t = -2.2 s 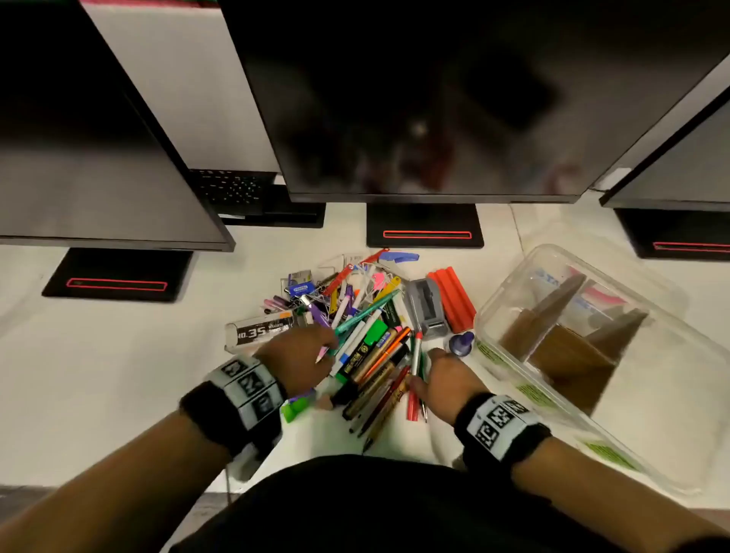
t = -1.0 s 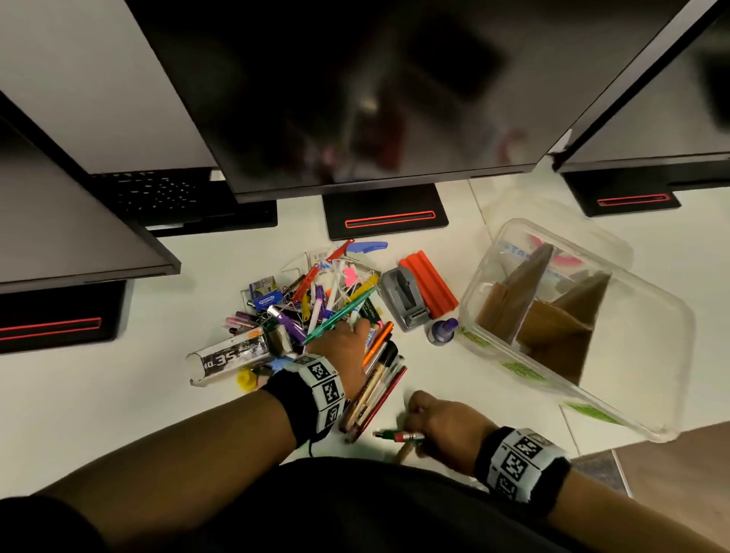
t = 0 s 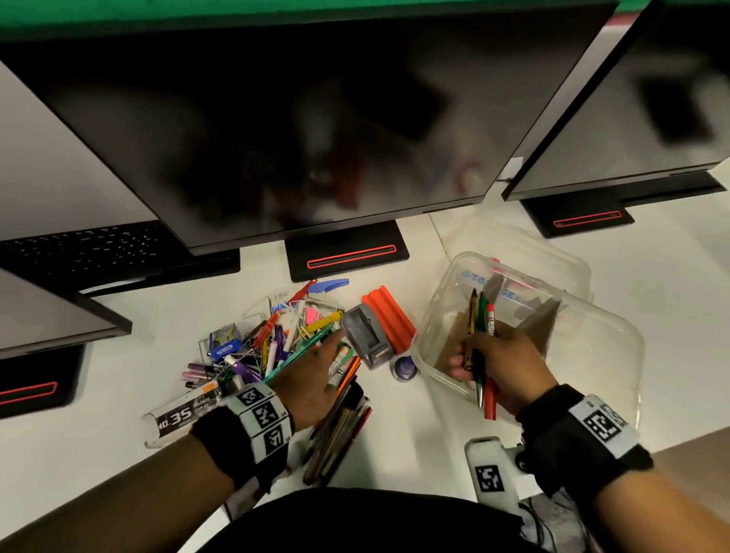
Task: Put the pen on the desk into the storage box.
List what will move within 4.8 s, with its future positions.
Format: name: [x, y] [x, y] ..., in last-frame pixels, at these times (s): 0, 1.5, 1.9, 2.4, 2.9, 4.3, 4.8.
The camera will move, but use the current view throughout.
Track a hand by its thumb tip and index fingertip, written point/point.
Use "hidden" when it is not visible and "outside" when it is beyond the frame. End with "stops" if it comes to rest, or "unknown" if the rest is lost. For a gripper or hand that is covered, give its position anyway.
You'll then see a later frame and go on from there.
gold marker: [471, 328] hidden hidden [421, 333] stops
white marker with blue cap: [339, 359] [410, 316] [405, 324] [398, 334] [398, 334] [398, 334] hidden
black marker with green cap: [343, 367] [426, 314] [384, 354] stops
bunch of brown and red pens: [336, 436] [336, 436] [336, 436] [332, 451] [342, 441] [381, 386] [431, 311]
orange pen: [348, 374] [348, 374] [348, 374] [344, 385] [354, 386] [341, 403] [328, 394]
left hand: [336, 383]/[346, 318] [399, 341]/[399, 294] [367, 335]/[375, 312] [333, 426]/[324, 384] [328, 439]/[325, 401] [314, 429]/[314, 410] [299, 411]/[297, 406]
right hand: [467, 337]/[461, 333] [403, 344]/[398, 345] [387, 328]/[387, 336] [349, 416]/[346, 415] [367, 457]/[355, 433] [382, 431]/[384, 430] [417, 307]/[412, 312]

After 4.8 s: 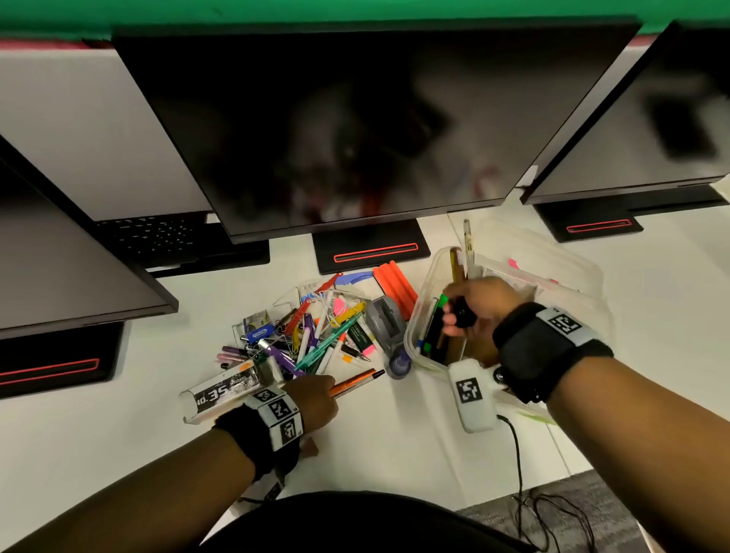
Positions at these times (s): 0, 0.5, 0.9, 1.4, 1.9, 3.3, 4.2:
bunch of brown and red pens: [461, 299] [434, 331] [431, 318] [434, 317] [432, 310] hidden hidden
orange pen: [351, 382] [348, 354] [346, 334] [346, 343] [341, 296] [426, 330] [427, 311]
teal pen: [328, 340] [328, 340] [346, 328] [338, 324] [354, 288] [436, 308] [436, 322]
left hand: [330, 393]/[326, 389] [322, 368]/[325, 352] [332, 366]/[321, 342] [335, 359]/[326, 358] [353, 334]/[352, 324] [437, 282]/[439, 275] [300, 372]/[294, 368]
right hand: [448, 295]/[444, 298] [425, 317]/[424, 318] [422, 318]/[427, 298] [428, 317]/[423, 295] [338, 308]/[345, 330] [456, 297]/[449, 303] [348, 375]/[330, 368]

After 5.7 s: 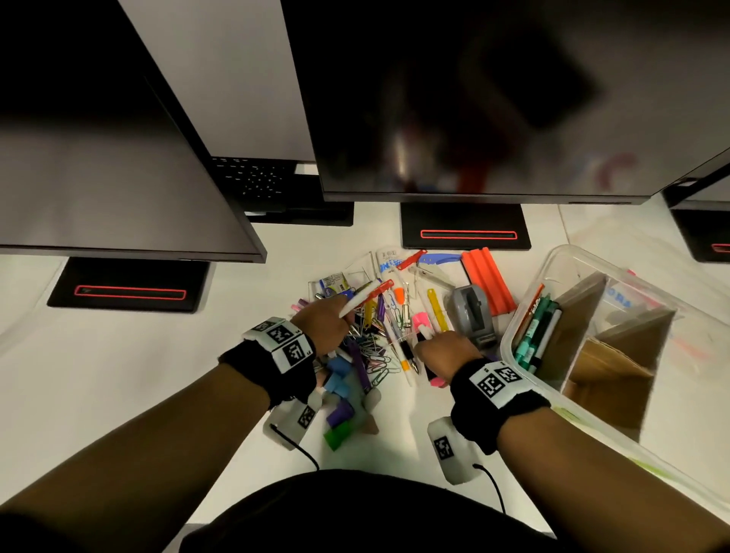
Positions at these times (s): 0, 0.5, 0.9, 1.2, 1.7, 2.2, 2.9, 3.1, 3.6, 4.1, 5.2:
black highlighter with pink cap: [424, 335] [434, 328] [404, 337] [410, 336] [438, 314] [445, 318] [431, 302] [426, 305] [436, 298] [437, 284] [568, 293]
white pen: [358, 299] [386, 366] [382, 358] [385, 348] [397, 328] [375, 313] [343, 293] [326, 305] [334, 313] [336, 304] [534, 321]
left hand: [345, 318]/[352, 319] [362, 363]/[373, 360] [354, 358]/[361, 353] [362, 345]/[367, 340] [372, 332]/[380, 324] [375, 336]/[380, 333] [319, 307]/[328, 296] [305, 315]/[309, 305] [313, 322]/[316, 317] [314, 313]/[317, 304] [562, 328]/[550, 328]
right hand: [419, 348]/[427, 354] [429, 353]/[441, 326] [402, 354]/[412, 340] [413, 358]/[423, 346] [426, 350]/[447, 304] [434, 356]/[439, 343] [424, 331]/[437, 319] [429, 333]/[438, 317] [424, 330]/[433, 318] [413, 317]/[421, 307] [555, 317]/[554, 320]

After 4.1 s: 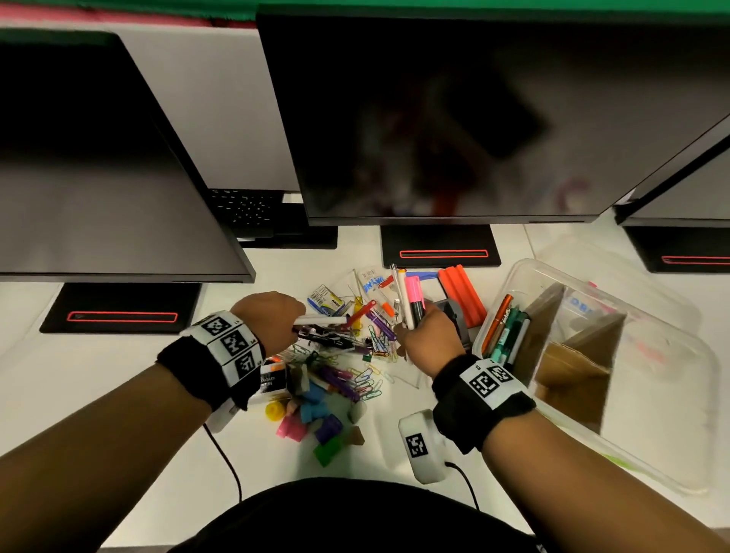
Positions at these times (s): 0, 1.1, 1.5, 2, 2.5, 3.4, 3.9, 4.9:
black highlighter with pink cap: [415, 299] [532, 302] [524, 309] [514, 317] stops
white pen: [322, 320] [504, 328] [501, 326] stops
white marker with orange band: hidden hidden hidden hidden hidden [324, 224] [321, 344] [336, 336]
bunch of black and pink pens: hidden hidden hidden hidden hidden [316, 322] [291, 343] [296, 325]
left hand: [301, 327]/[303, 320] [524, 331]/[515, 332] [431, 298]/[447, 295] [295, 337]/[310, 323] [291, 342]/[312, 317] [291, 337]/[304, 316] [291, 357]/[294, 341] [272, 330]/[268, 336]
right hand: [393, 328]/[400, 319] [517, 322]/[517, 324] [495, 296]/[486, 282] [365, 336]/[355, 329] [357, 359]/[350, 356] [344, 245]/[342, 243] [331, 369]/[341, 354] [345, 346]/[345, 338]

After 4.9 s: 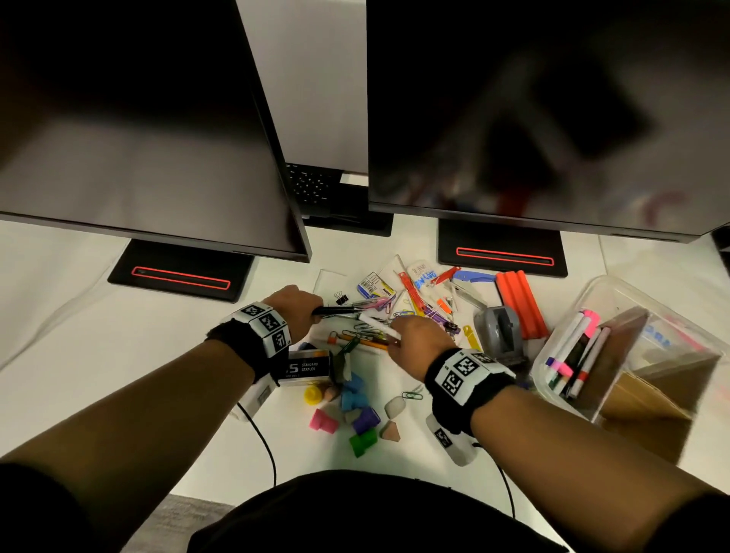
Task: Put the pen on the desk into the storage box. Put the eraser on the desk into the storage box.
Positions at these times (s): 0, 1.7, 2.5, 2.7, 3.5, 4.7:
white marker with orange band: [382, 327] [460, 273] [611, 311] [605, 300] [574, 337] [574, 347]
bunch of black and pink pens: [342, 310] [384, 280] [586, 329] [577, 357] hidden [582, 358]
left hand: [319, 312]/[314, 317] [388, 305]/[395, 316] [585, 365]/[586, 381] [578, 367]/[565, 370] [426, 312]/[428, 311] [296, 398]/[312, 338]
right hand: [390, 340]/[390, 331] [442, 313]/[439, 320] [589, 344]/[575, 343] [598, 341]/[574, 341] [582, 322]/[584, 315] [392, 468]/[370, 443]

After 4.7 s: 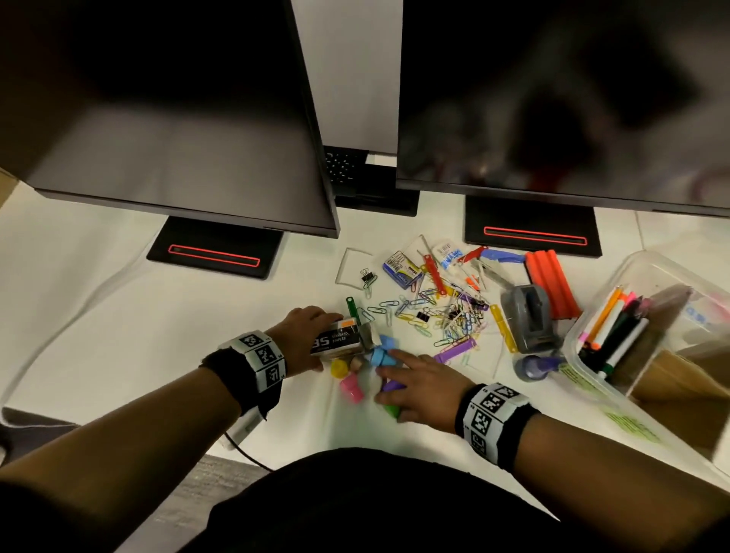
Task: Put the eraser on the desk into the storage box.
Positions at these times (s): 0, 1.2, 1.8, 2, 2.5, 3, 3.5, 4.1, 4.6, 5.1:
No. 35 staple box: [338, 337] [343, 319] [330, 324] stops
green eraser: [392, 408] [438, 364] [433, 366] [436, 375] [435, 363] [456, 353] [482, 365] [692, 383] [652, 397] hidden
pink eraser: [351, 389] [351, 389] [351, 389] [351, 389] [351, 389] hidden hidden [580, 363] hidden hidden
yellow eraser: [339, 368] [339, 368] [339, 368] [339, 368] [339, 368] [389, 356] [426, 351] hidden hidden [427, 355]
purple eraser: [392, 387] [434, 350] [439, 347] [435, 342] stops
left hand: [324, 370]/[339, 314] [327, 340]/[336, 296] [363, 437]/[383, 359] [351, 420]/[375, 354] [331, 431]/[336, 349] [388, 370]/[392, 354] [431, 376]/[450, 348] [586, 368]/[604, 353] [614, 358]/[665, 328] [434, 345]/[446, 325]
right hand: [417, 439]/[396, 415] [430, 368]/[422, 348] [445, 404]/[432, 362] [443, 406]/[430, 368] [436, 371]/[419, 355] [458, 362]/[445, 341] [476, 374]/[467, 345] [676, 392]/[680, 363] outside [505, 381]/[483, 364]

